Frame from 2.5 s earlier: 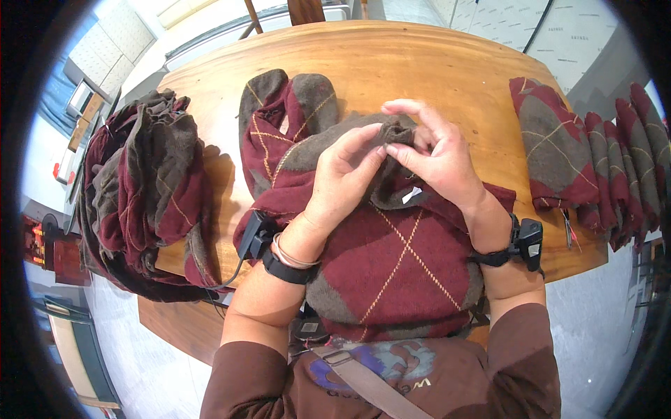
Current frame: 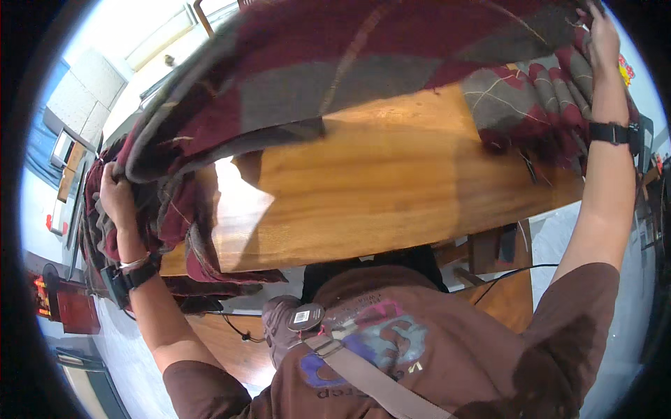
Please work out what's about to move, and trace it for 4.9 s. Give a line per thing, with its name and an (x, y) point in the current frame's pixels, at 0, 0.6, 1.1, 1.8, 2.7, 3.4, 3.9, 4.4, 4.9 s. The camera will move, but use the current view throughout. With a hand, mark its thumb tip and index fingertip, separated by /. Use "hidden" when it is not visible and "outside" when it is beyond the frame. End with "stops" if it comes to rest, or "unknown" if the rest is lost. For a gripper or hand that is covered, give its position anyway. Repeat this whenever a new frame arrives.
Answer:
burgundy and gray argyle sweater: (346, 63) (365, 135) (383, 149) (399, 134) (304, 140) (299, 137) (305, 132) (303, 139) (293, 153)
left hand: (120, 176)/(120, 166) (314, 205)/(315, 168) (302, 158)/(308, 152) (295, 90)/(301, 79) (193, 137)/(196, 137) (230, 171)/(234, 160) (374, 171)/(378, 154) (383, 190)/(385, 179) (383, 158)/(378, 134)

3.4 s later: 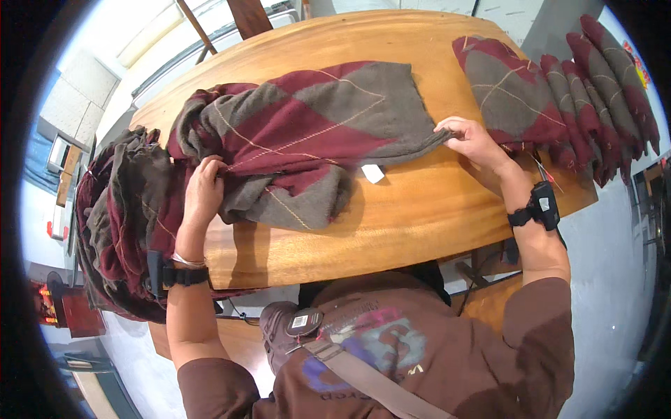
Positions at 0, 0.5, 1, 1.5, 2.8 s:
burgundy and gray argyle sweater: (288, 141) (295, 137) (294, 142) (283, 158) (296, 149)
left hand: (217, 181)/(220, 168) (374, 180)/(378, 161) (384, 200)/(386, 188) (383, 163)/(378, 136) (208, 177)/(205, 158)
right hand: (447, 145)/(437, 138) (448, 166)/(436, 155) (381, 140)/(386, 112) (371, 128)/(377, 100) (435, 167)/(421, 162)

